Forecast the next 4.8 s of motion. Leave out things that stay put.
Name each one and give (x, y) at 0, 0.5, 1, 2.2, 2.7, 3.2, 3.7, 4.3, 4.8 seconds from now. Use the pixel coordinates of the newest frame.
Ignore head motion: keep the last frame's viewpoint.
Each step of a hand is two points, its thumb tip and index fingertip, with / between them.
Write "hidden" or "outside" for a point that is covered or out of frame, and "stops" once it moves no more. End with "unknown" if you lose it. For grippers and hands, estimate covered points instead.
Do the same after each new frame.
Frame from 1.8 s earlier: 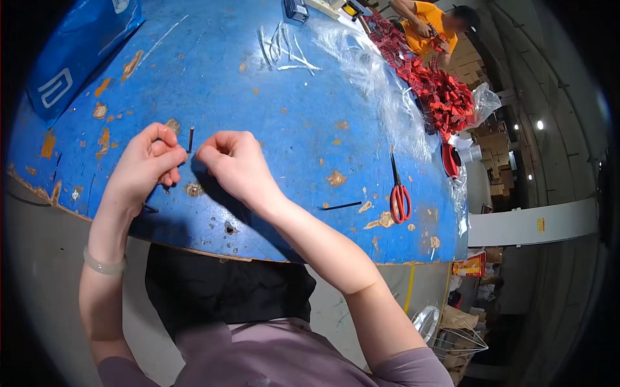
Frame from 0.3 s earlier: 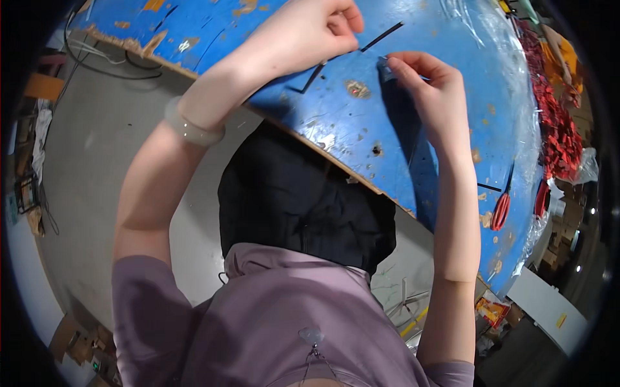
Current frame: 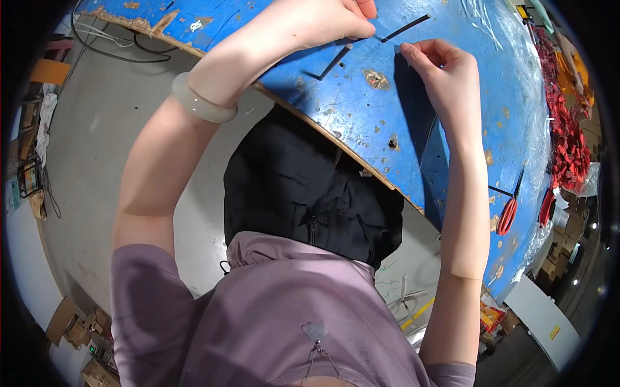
thin clear plastic line: (389, 43) (394, 41) (395, 60) (426, 121) (443, 97) (441, 128) (402, 162) (381, 192) hidden
left hand: (379, 24)/(373, 18) (371, 9)/(369, 6) (369, 12)/(382, 15) (362, 27)/(368, 33) (361, 24)/(369, 31) (359, 21)/(363, 28) (357, 15)/(367, 30) (363, 21)/(370, 30) (373, 24)/(383, 32)
right hand: (407, 47)/(411, 52) (416, 43)/(423, 48) (410, 82)/(415, 83) (455, 224)/(455, 208) (506, 170)/(503, 177) (476, 241)/(473, 246) (400, 270)/(400, 269) (305, 213)/(306, 197) (276, 145)/(275, 131)

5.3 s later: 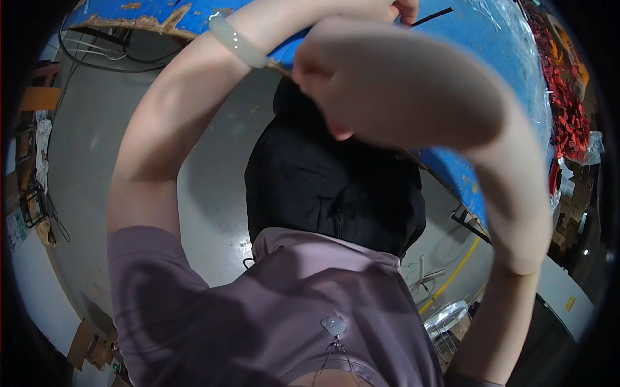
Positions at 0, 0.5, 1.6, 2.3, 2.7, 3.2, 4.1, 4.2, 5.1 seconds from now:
thin clear plastic line: hidden hidden (411, 31) (415, 38) (424, 46) (366, 133) (424, 101) (415, 95) (352, 84)
left hand: (395, 10)/(406, 19) (414, 13)/(423, 23) (404, 13)/(418, 15) (387, 28)/(402, 30) (386, 27)/(403, 29) (384, 27)/(403, 27) (382, 24)/(398, 28) (381, 22)/(398, 25) (464, 153)/(491, 124)
right hand: (312, 78)/(318, 82) (398, 12)/(392, 28) (429, 27)/(424, 23) (423, 28)/(426, 34) (440, 56)/(439, 49) (393, 96)/(374, 60) (535, 123)/(530, 118) (525, 138)/(520, 138) (496, 239)/(496, 235)

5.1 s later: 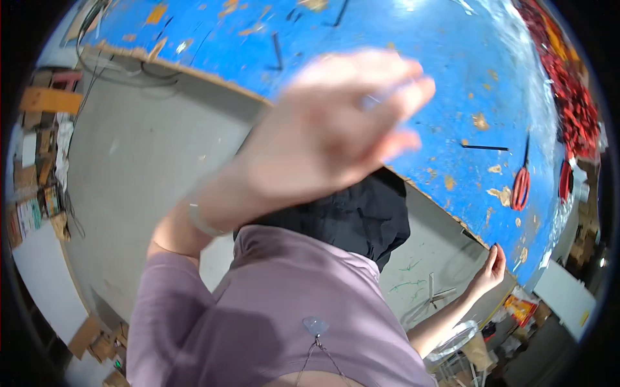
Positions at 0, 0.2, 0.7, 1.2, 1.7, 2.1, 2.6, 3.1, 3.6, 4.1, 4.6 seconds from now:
thin clear plastic line: (332, 92) (325, 93) (345, 114) (403, 115) (407, 113) (398, 118) (381, 115) (379, 82) (392, 81) (384, 104) (389, 106)
left hand: (395, 131)/(420, 91) (449, 175)/(469, 117) (452, 198)/(469, 137) (390, 342)/(406, 328) (414, 324)/(399, 327) (358, 269)/(343, 278) (196, 66)/(210, 83) outside (331, 30)/(330, 20) (315, 44)/(324, 33) (448, 317)/(471, 308)
right hand: (496, 249)/(497, 245) (493, 249)/(496, 245) (475, 266)/(476, 264) (406, 334)/(403, 337) (430, 332)/(433, 329) (446, 319)/(449, 316) (488, 240)/(491, 235) (538, 90)/(535, 88) (506, 196)/(503, 210) (474, 270)/(469, 278) (418, 319)/(414, 323)

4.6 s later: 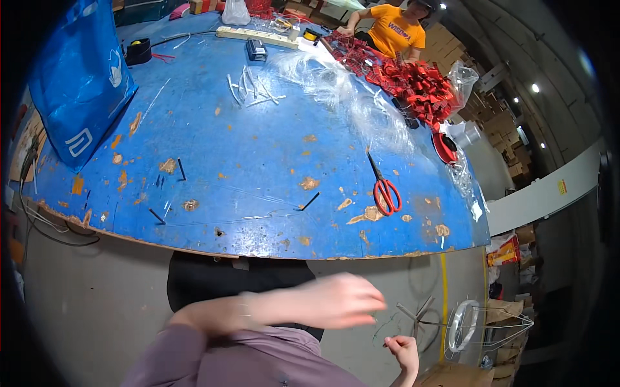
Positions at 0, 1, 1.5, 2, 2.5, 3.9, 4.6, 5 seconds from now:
thin clear plastic line: (257, 208) (242, 209) (237, 198) (234, 204) (218, 197) (234, 206) stops
left hand: (368, 322)/(384, 304) (101, 225)/(112, 244) (163, 146)/(169, 150) (174, 199)/(178, 185) (289, 251)/(285, 204) (126, 229)/(130, 252) (181, 162)/(183, 158) (182, 191)/(183, 172)
right hand: (385, 341)/(386, 346) (387, 253)/(387, 250) (355, 142)/(358, 149) (405, 258)/(412, 271) (408, 307)/(408, 318) (403, 278)/(404, 281) (373, 154)/(379, 160) (409, 256)/(416, 267)

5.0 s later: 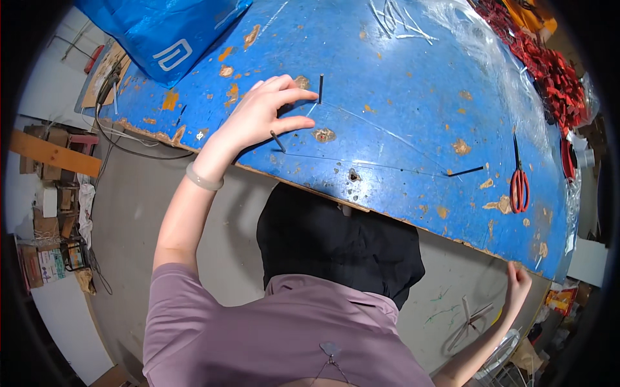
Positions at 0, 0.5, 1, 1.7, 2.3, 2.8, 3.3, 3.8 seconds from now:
thin clear plastic line: (373, 143) (365, 136) (381, 141) (381, 143) (373, 143) (361, 137) (353, 126) (377, 140)
left hand: (313, 116)/(317, 95) (455, 308)/(472, 287) (388, 303)/(373, 307) (220, 77)/(229, 85) (308, 115)/(313, 97) (267, 80)/(267, 60) (452, 220)/(454, 165) (441, 359)/(433, 358)
right hand: (511, 263)/(510, 278) (431, 357)/(429, 364) (454, 363)/(452, 363) (518, 203)/(514, 205) (519, 187)/(521, 203) (472, 330)/(467, 338) (453, 347)/(448, 354) (454, 355)/(456, 353)

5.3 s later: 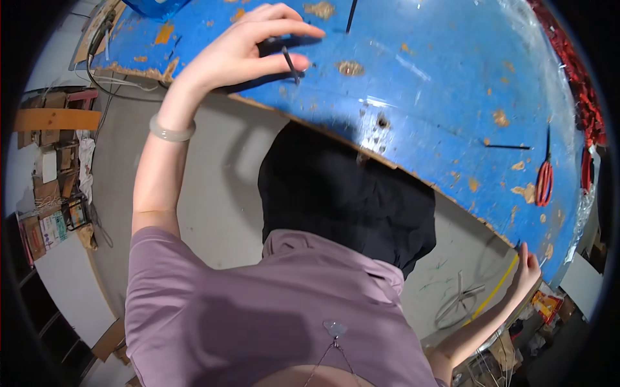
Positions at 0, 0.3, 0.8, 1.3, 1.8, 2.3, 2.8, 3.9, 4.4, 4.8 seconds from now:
thin clear plastic line: (402, 82) (400, 80) (389, 72) (407, 84) (414, 88) (405, 83) (388, 90) (429, 99) (420, 81) (404, 85)
left hand: (306, 46)/(320, 34) (295, 57)/(305, 26) (475, 177)/(488, 136) (435, 346)/(438, 331) (204, 52)/(215, 85) (316, 1)/(314, 3) (317, 35)/(334, 19) (299, 194)/(285, 207) (213, 59)/(227, 87) outside
right hand: (527, 244)/(522, 260) (503, 275)/(496, 285) (479, 310)/(472, 317) (452, 335)/(454, 336) (527, 267)/(523, 266) (538, 101)/(537, 113) (491, 291)/(485, 297) (491, 289)/(492, 285) (537, 216)/(532, 212) (534, 89)/(531, 98)

